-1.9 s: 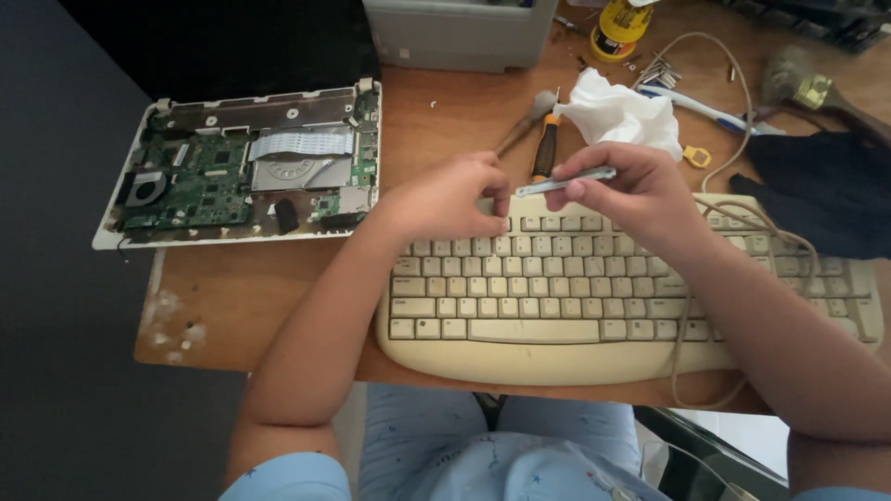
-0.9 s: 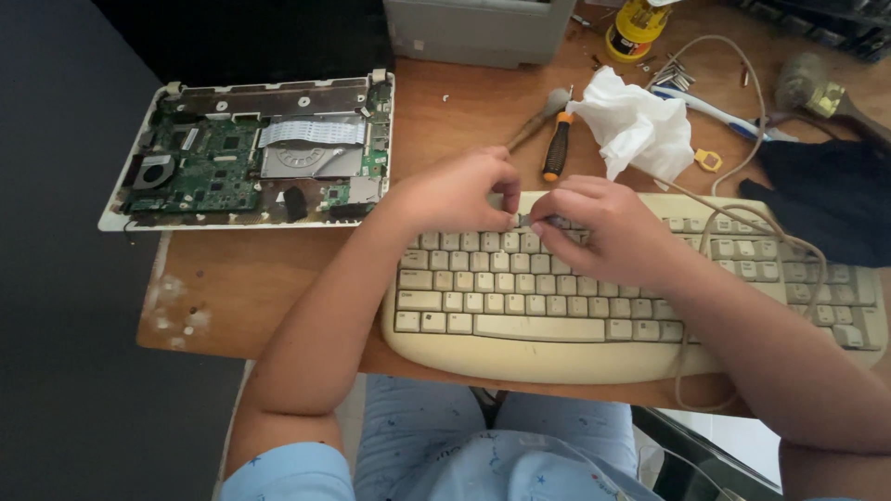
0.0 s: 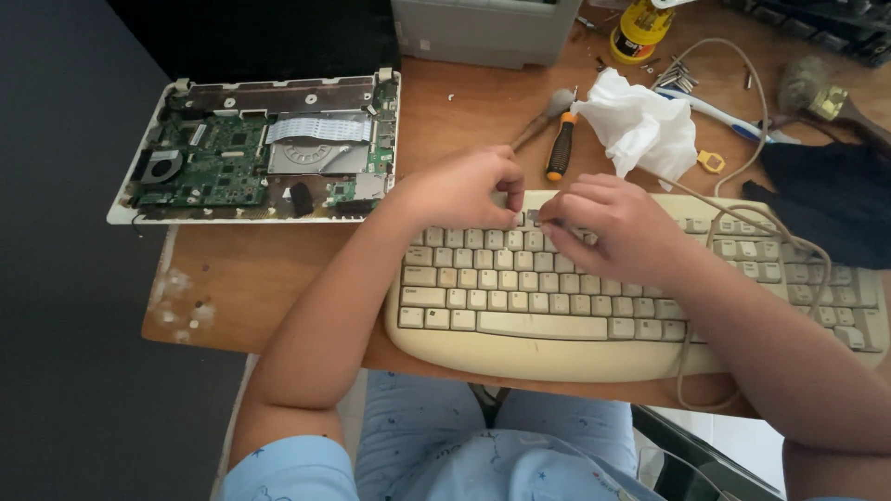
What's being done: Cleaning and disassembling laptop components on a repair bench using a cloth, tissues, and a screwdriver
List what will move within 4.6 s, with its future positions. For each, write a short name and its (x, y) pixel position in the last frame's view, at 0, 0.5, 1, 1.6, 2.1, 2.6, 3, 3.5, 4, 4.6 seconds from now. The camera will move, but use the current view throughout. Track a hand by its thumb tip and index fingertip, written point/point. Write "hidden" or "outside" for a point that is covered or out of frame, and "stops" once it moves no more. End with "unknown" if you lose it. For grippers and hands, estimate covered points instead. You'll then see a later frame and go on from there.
flat metal pry tool: (554, 223) (530, 223) (530, 222) (561, 222) (563, 220) (563, 211) (563, 204) (568, 208) (524, 219) (527, 233)
right hand: (539, 227)/(543, 223) (534, 241)/(544, 241) (532, 237)/(540, 232) (539, 230)/(542, 223) (541, 231)/(541, 219) (531, 239)/(538, 233) (548, 219)/(542, 204) (545, 217)/(546, 209) (533, 227)/(536, 223) (549, 279)/(543, 254)

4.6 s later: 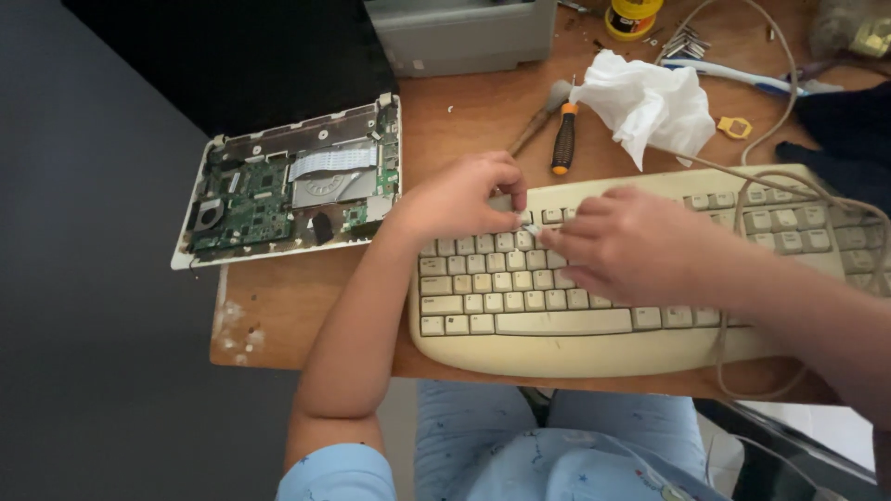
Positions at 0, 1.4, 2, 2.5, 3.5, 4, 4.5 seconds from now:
flat metal pry tool: (536, 231) (592, 262) stops
crumpled white tissue: (646, 106) (646, 106) (617, 111) (600, 173) (594, 185) (601, 187) (610, 186)
beige keycap: (523, 217) (529, 132) (542, 116) (554, 122) hidden hidden (573, 142)
left hand: (515, 225)/(512, 211) (528, 142)/(523, 120) (540, 128)/(539, 107) (566, 160)/(563, 134) (561, 168)/(568, 110) (568, 174)/(584, 114) (559, 157)/(562, 105)
right hand: (562, 274)/(554, 251) (644, 79)/(629, 65) (635, 91)/(634, 65) (583, 143)/(573, 119) (575, 161)/(577, 128) (579, 155)/(580, 126) (586, 146)/(586, 123)

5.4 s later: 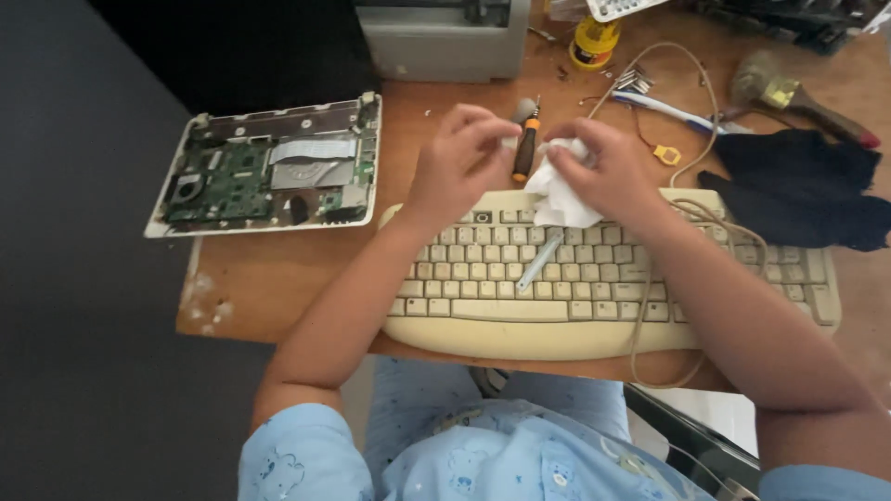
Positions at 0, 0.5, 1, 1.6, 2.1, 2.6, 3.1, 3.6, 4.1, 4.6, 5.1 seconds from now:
beige keycap: (510, 142) (487, 221) stops
left hand: (508, 153)/(520, 136) (476, 223)/(486, 216) (478, 224)/(483, 216) (477, 224)/(481, 218) (478, 220)/(480, 221) (479, 222)/(479, 219) (482, 223)/(489, 218) (483, 224)/(484, 225) (487, 220)/(491, 215) (489, 221)/(485, 194) (491, 219)/(486, 194)

